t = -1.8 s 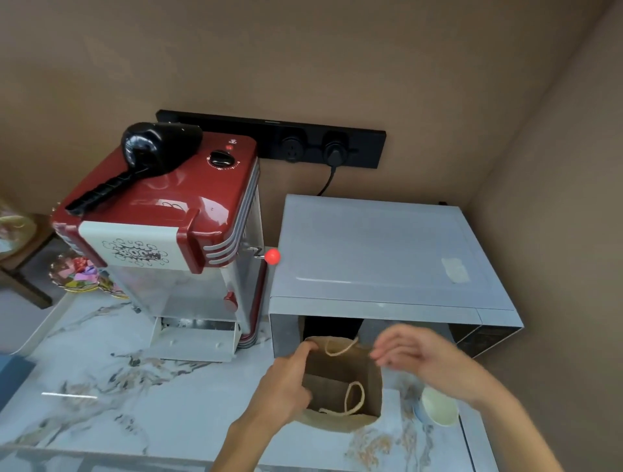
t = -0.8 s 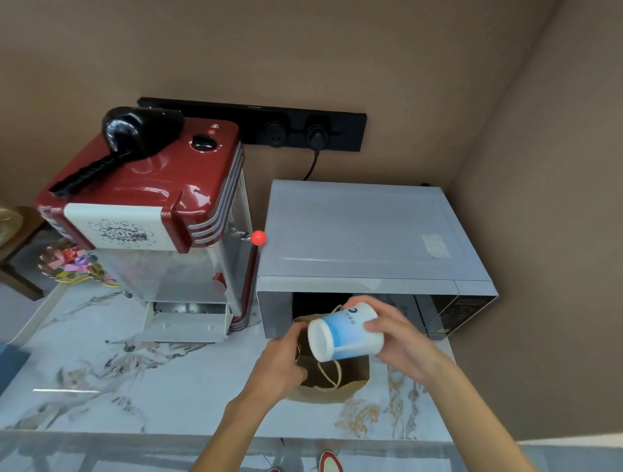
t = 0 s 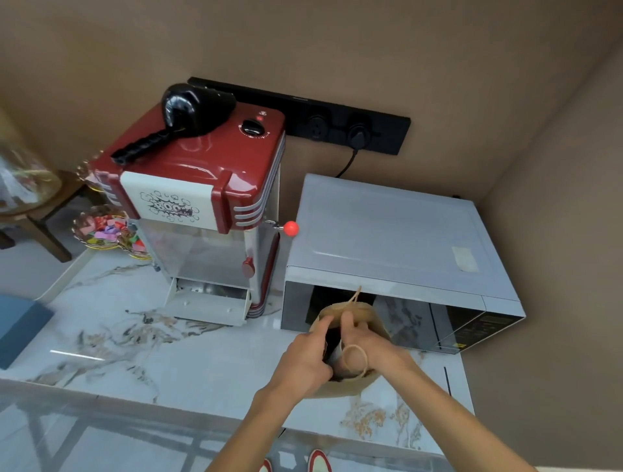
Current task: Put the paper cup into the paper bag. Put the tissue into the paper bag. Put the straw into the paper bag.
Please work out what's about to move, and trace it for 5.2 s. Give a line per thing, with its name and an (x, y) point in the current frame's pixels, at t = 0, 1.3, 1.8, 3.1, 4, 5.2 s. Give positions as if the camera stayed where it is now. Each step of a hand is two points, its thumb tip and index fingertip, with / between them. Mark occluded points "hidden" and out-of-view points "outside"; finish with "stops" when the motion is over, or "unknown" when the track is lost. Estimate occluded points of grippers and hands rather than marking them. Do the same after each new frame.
brown paper bag: (349, 350) (346, 347) (353, 353) (362, 353) (366, 350) (369, 356)
white tissue: (391, 380) (391, 380) (388, 382) (353, 339) hidden hidden
thin black straw: (449, 385) (449, 385) (449, 385) (449, 385) (449, 385) (369, 345)
left hand: (323, 367)/(337, 314) (325, 362)/(338, 309) (324, 372)/(338, 317) (331, 368)/(340, 313) (341, 368)/(346, 313) (357, 382)/(352, 314)
right hand: (332, 361)/(344, 323) (345, 340)/(338, 322) (382, 377)/(406, 383) (356, 347)/(354, 350) (432, 315)/(420, 322) (370, 325)/(368, 334)

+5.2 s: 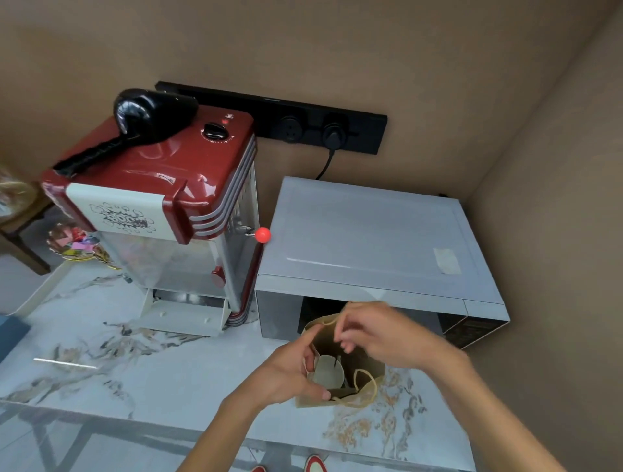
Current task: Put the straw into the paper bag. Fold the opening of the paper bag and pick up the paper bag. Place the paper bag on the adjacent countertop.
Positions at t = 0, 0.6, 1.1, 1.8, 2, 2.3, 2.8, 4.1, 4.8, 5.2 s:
brown paper bag: (344, 368) (338, 361) (336, 367) (338, 369) (336, 375) (331, 379) (329, 382) (329, 377) (353, 306) (398, 311)
left hand: (330, 396)/(327, 323) (331, 395)/(323, 319) (326, 391)/(327, 323) (316, 408)/(317, 376) (318, 382)/(325, 365) (303, 371)/(309, 354) (325, 375)/(328, 353) (305, 367)/(312, 371) (330, 263)/(284, 274) (377, 247)/(320, 253)
right hand: (339, 336)/(338, 346) (329, 387)/(323, 369) (334, 368)/(316, 373) (360, 407)/(351, 367) (347, 381)/(341, 369) (360, 380)/(367, 363) (330, 378)/(333, 353) (351, 372)/(378, 386) (393, 277)/(426, 308) (463, 286)/(451, 291)

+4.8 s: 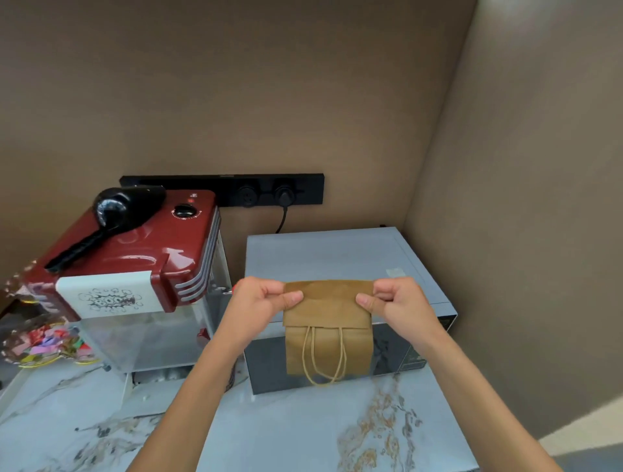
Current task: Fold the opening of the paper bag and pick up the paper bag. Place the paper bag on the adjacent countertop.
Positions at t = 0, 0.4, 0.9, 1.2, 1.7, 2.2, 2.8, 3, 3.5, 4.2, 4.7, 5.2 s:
brown paper bag: (329, 327) (361, 317) (552, 408) outside outside outside outside (594, 358) (583, 366) (587, 376) (586, 378) (586, 372)
left hand: (303, 296)/(268, 314) (335, 273)/(294, 288) (520, 343)/(454, 332) outside outside outside (599, 340)/(602, 340) (574, 355)/(568, 354) (567, 358)/(561, 356) (564, 365)/(568, 365) (560, 360)/(566, 370) (550, 365)/(553, 361)
right hand: (355, 296)/(384, 313) (400, 287)/(393, 292) (616, 393)/(602, 394) outside outside outside outside (604, 348)/(613, 351) (595, 352)/(591, 355) (590, 357)/(582, 357) (593, 357)/(586, 356) outside/(608, 357)

